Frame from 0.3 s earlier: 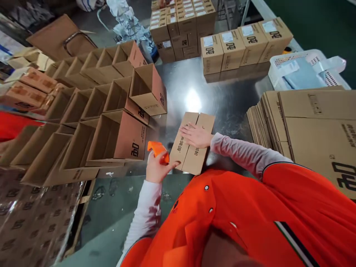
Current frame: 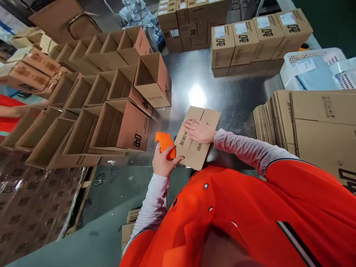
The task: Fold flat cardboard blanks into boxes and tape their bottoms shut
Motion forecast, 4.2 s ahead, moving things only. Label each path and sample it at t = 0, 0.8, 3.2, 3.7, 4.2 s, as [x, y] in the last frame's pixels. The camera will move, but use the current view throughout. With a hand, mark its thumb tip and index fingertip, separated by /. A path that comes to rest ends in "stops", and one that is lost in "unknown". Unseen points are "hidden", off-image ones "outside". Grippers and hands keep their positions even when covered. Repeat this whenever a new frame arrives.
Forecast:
brown cardboard box: [197, 137] [203, 131] [201, 134] [201, 136] [197, 134]
orange tape dispenser: [165, 144] [162, 146] [194, 126] [196, 125] [193, 127]
left hand: [181, 159]/[172, 148] [186, 155]/[169, 135] [207, 132]/[199, 120] [205, 131]/[198, 118] [201, 137]/[199, 123]

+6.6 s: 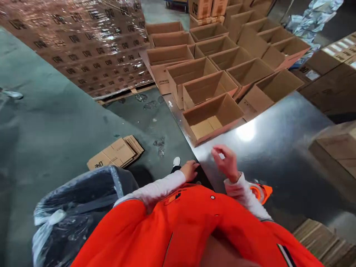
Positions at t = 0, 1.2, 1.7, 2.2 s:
left hand: [197, 174]/[201, 167] [155, 77]/[160, 76] unknown

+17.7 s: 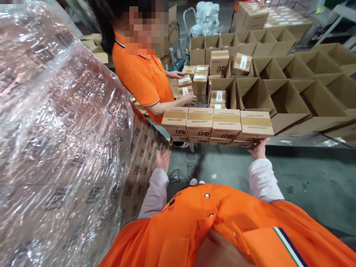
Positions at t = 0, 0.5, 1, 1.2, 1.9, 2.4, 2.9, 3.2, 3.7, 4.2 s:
stack of sealed small cartons: [216, 126] [213, 127] [213, 125] [213, 124] [209, 120] stops
open empty cardboard box: [320, 102] [320, 102] [320, 102] [320, 102] [320, 102] [320, 102] [320, 102] [320, 102] [326, 97] [322, 100]
pair of open empty cardboard boxes: [273, 102] [273, 102] [273, 102] [273, 102] [273, 102] [273, 102] [273, 102] [273, 102] [283, 101] [288, 105]
left hand: [156, 152]/[160, 151] [156, 125]/[161, 123] [155, 125]/[162, 122] [152, 132]/[158, 130] [181, 168]/[183, 170] [194, 159]/[194, 160] [225, 150]/[219, 145] [242, 127]/[241, 121] [294, 120]/[291, 108] [305, 126]/[297, 125]

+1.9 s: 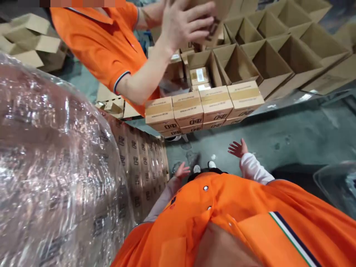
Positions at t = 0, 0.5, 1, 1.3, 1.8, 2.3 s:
open empty cardboard box: [294, 58] [294, 58] [294, 58] [294, 58] [323, 38] [317, 41]
pair of open empty cardboard boxes: [253, 68] [253, 68] [253, 68] [253, 68] [263, 66] [268, 69]
left hand: [182, 161]/[184, 162] [192, 148]/[193, 149] [224, 132]/[215, 128] [236, 104]/[232, 98] [278, 83]/[273, 71] [287, 87]/[280, 88]
right hand: [240, 138]/[232, 141] [260, 115]/[253, 119] [265, 96]/[261, 100] [304, 77]/[303, 80] [330, 59]/[328, 64] [315, 58]/[322, 56]

